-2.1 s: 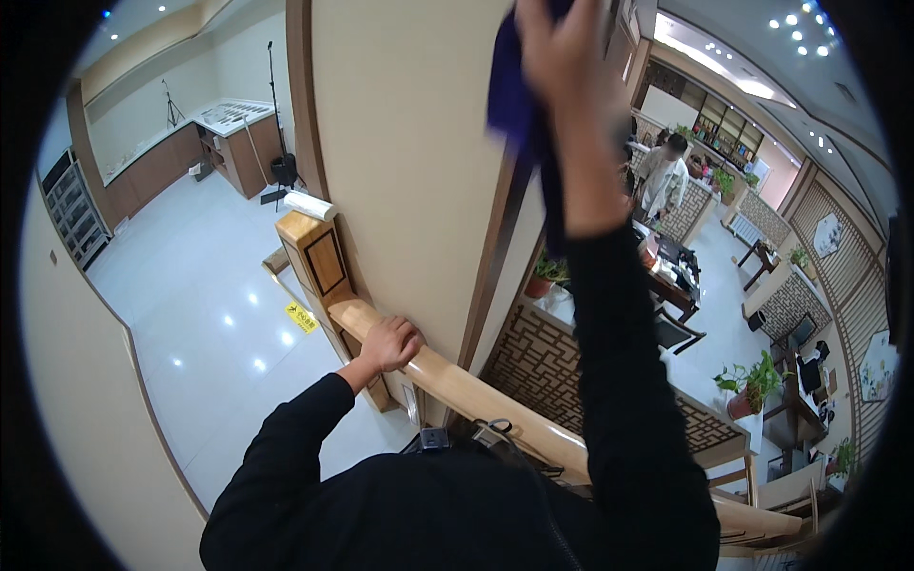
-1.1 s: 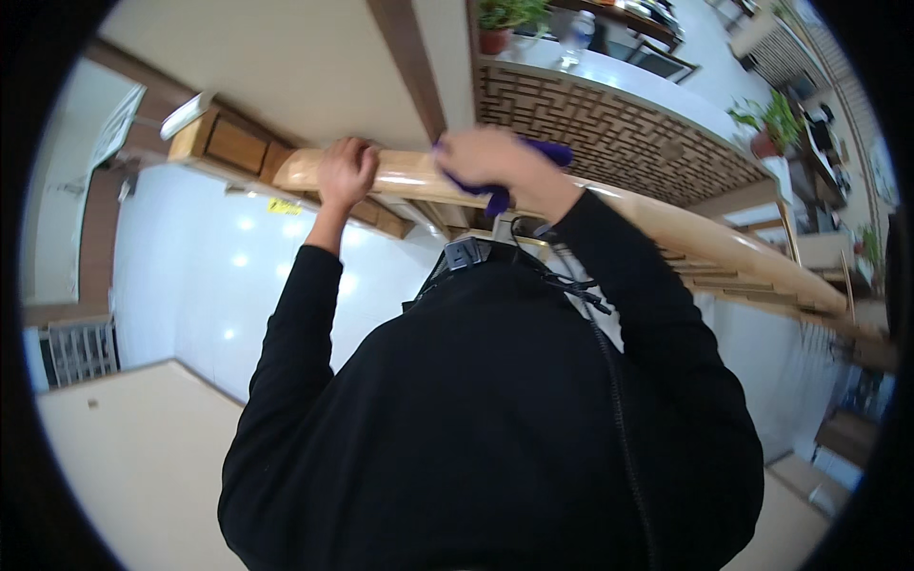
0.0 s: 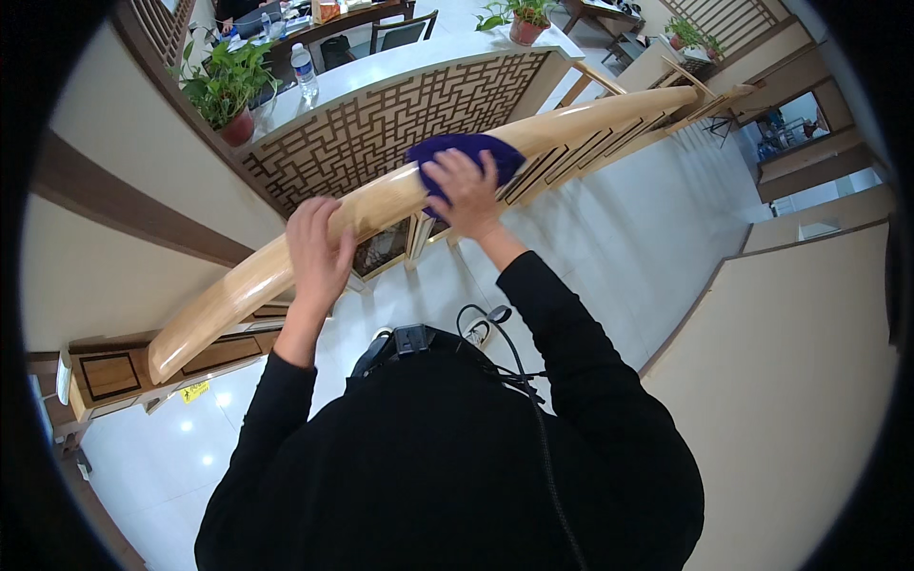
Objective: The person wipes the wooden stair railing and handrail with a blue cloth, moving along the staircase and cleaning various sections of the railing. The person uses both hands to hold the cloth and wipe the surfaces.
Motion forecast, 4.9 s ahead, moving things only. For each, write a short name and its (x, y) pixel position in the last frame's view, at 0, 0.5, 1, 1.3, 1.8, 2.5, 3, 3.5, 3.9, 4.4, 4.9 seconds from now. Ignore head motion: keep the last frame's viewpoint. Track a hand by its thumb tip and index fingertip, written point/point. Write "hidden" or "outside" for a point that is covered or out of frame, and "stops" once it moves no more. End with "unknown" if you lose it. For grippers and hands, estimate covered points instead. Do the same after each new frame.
dark blue cloth: (464, 160) (489, 167) (593, 134) (505, 125) (625, 106) (602, 114) (665, 101) (664, 100) (661, 90) (677, 94) (681, 92)
left hand: (345, 229)/(334, 206) (381, 181)/(357, 168) (374, 186)/(356, 172) (369, 189)/(353, 173) (352, 202)/(339, 189) (513, 124)/(503, 107) (580, 102)/(558, 95) (566, 102)/(551, 101) (556, 108)/(543, 104) (539, 118)/(530, 119) (561, 103)/(552, 100)
right hand: (433, 195)/(433, 164) (468, 160)/(482, 135) (564, 105)/(568, 102) (479, 138)/(479, 133) (603, 97)/(604, 100) (588, 109)/(579, 103) (644, 88)/(643, 88) (653, 107)/(654, 90) (645, 95)/(641, 93) (668, 89)/(665, 89) (667, 94)/(663, 89)

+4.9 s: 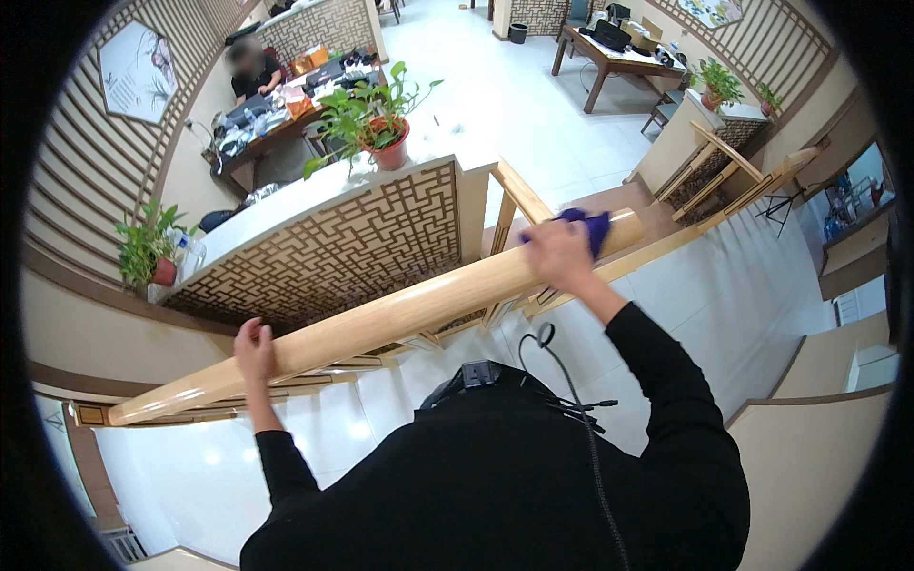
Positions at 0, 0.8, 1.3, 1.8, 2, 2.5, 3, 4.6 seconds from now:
dark blue cloth: (580, 231) (624, 224) (611, 238) (617, 238) (621, 225) (575, 216) (532, 212) (527, 193)
left hand: (270, 325)/(266, 319) (486, 267)/(465, 257) (483, 270)/(466, 262) (462, 267)/(451, 272) (455, 270)/(445, 278) (442, 285)/(434, 292) (448, 298)/(444, 298) (451, 288)/(443, 291)
right hand: (533, 247)/(533, 234) (601, 252)/(595, 216) (594, 203)/(596, 206) (588, 200)/(591, 216) (597, 186)/(594, 196) (561, 201)/(549, 204) (528, 218)/(515, 208) (526, 229)/(522, 222)

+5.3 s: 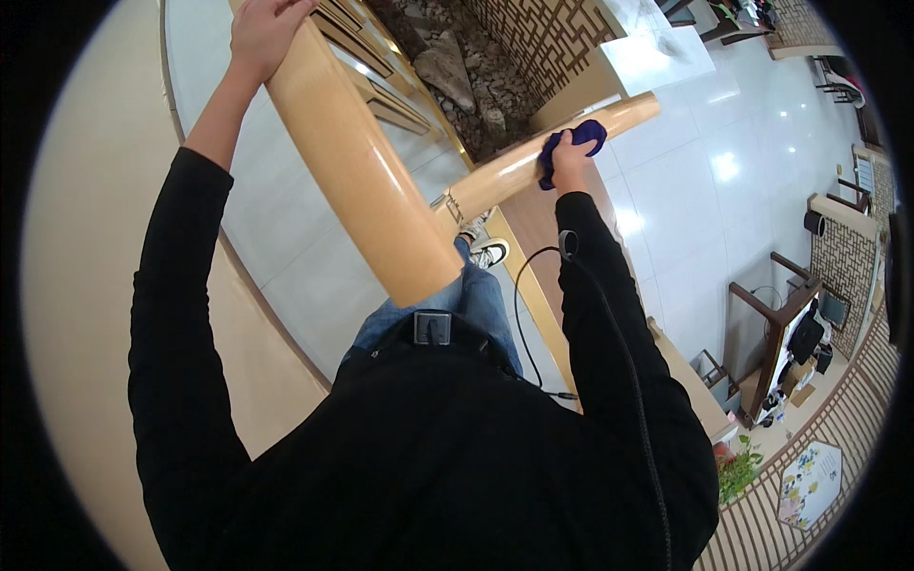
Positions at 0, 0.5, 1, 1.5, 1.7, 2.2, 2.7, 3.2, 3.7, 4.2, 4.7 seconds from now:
dark blue cloth: (571, 147) (425, 236) (464, 289) (617, 459) (608, 484) (604, 510) (635, 527) (659, 472) (621, 484) (666, 446) (688, 414)
left hand: outside outside outside (579, 478)/(586, 466) (552, 532)/(553, 520) (553, 570)/(541, 560) (638, 536)/(633, 527) (660, 480)/(661, 467) (620, 492)/(631, 483) (666, 448)/(680, 434) (688, 421)/(695, 414)
right hand: (564, 129)/(594, 143) (471, 190)/(454, 188) (537, 280)/(510, 259) (629, 469)/(634, 470) (614, 502)/(620, 498) (617, 528)/(616, 522) (647, 536)/(649, 532) (607, 558)/(629, 560) (629, 540)/(632, 539) (625, 546)/(628, 543) (622, 547)/(625, 545)

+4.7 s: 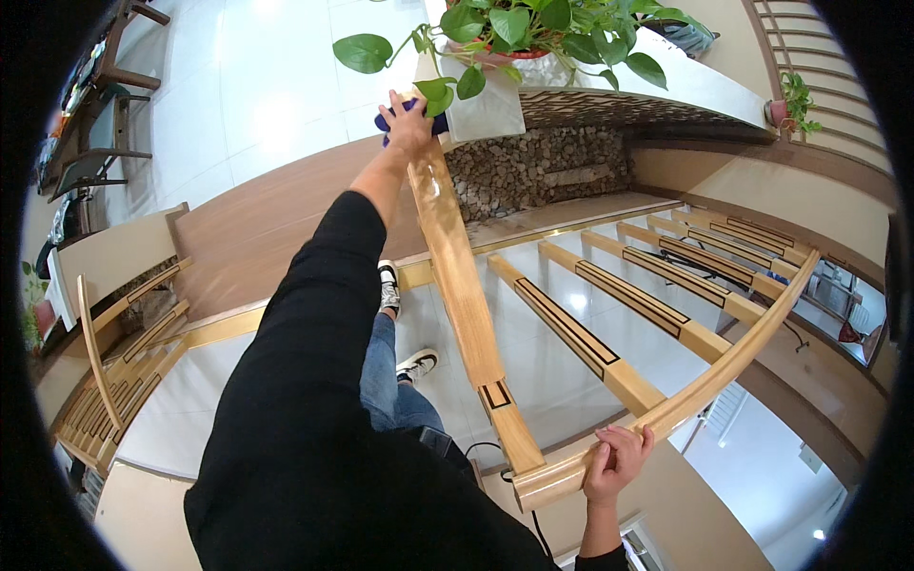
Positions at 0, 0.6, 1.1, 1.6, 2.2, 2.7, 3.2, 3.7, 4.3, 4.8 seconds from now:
dark blue cloth: (411, 121) (458, 257) (479, 356) (470, 426) (595, 450) (590, 443) (664, 430) (698, 373) (710, 371) (761, 314)
left hand: (430, 120)/(426, 100) (477, 266)/(465, 231) (482, 364)/(490, 336) (452, 430)/(477, 404) (599, 447)/(631, 431) (567, 445)/(586, 441) (624, 445)/(647, 428) (678, 386)/(696, 367) (679, 381)/(702, 364) (743, 326)/(752, 309)
right hand: (604, 447)/(603, 439) (607, 434)/(604, 434) (602, 429)/(599, 425) (629, 454)/(621, 449) (574, 458)/(608, 460) (617, 443)/(628, 437) (683, 434)/(690, 433) (689, 385)/(705, 377) (699, 393)/(717, 381) (762, 325)/(770, 320)

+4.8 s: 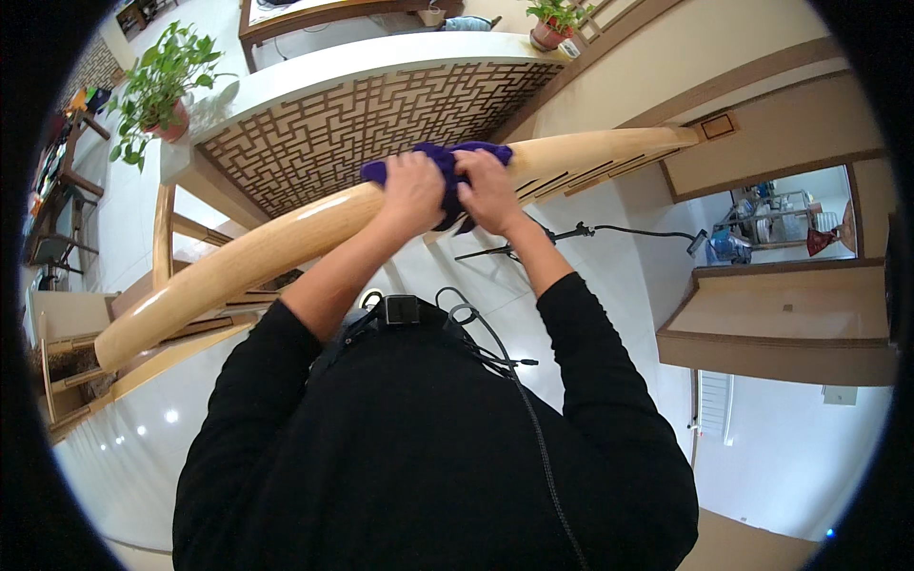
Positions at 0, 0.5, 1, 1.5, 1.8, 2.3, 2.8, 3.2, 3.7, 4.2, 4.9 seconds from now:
dark blue cloth: (443, 171) (447, 162) (565, 138) (637, 134) (632, 137) (539, 145) (314, 218) (239, 256) (488, 176) (626, 327) (719, 281)
left hand: (437, 208)/(425, 175) (440, 209)/(431, 180) (551, 160)/(545, 143) (632, 146)/(628, 131) (621, 157)/(620, 129) (530, 181)/(525, 144) (323, 256)/(298, 203) (250, 292)/(226, 241) (469, 201)/(482, 163) (627, 303)/(622, 299) (716, 270)/(717, 278)
right hand: (460, 184)/(459, 168) (444, 175)/(466, 158) (576, 144)/(582, 137) (643, 133)/(649, 134) (640, 137)/(646, 130) (552, 156)/(553, 133) (333, 226)/(327, 195) (278, 289)/(248, 243) (506, 209)/(506, 186) (653, 335)/(651, 333) (730, 287)/(730, 281)

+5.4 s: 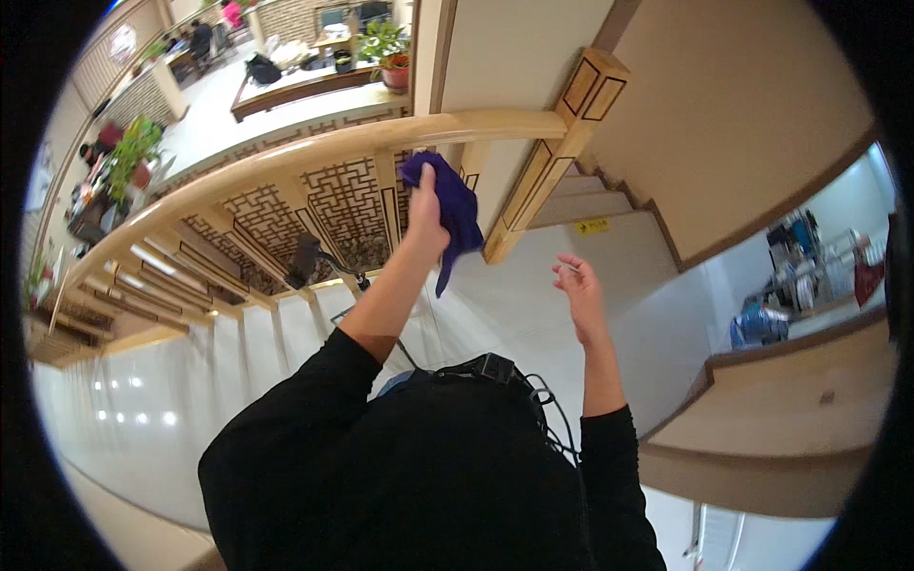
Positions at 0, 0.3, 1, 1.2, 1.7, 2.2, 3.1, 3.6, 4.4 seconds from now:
dark blue cloth: (448, 204) (366, 133) (551, 125) (498, 129) (473, 129) (432, 100) (422, 50) hidden (420, 85)
left hand: (423, 166)/(447, 172) (376, 109)/(347, 120) (547, 126)/(540, 112) (487, 142)/(490, 119) (486, 122)/(475, 120) (426, 99)/(418, 95) (439, 36)/(433, 36) unknown
right hand: (561, 270)/(558, 259) (615, 189)/(608, 185) (593, 39)/(597, 37) (595, 44)/(598, 43) (581, 40)/(582, 41) (583, 51)/(584, 52) (604, 60)/(604, 63) (606, 62)/(606, 66) (606, 56)/(606, 58)

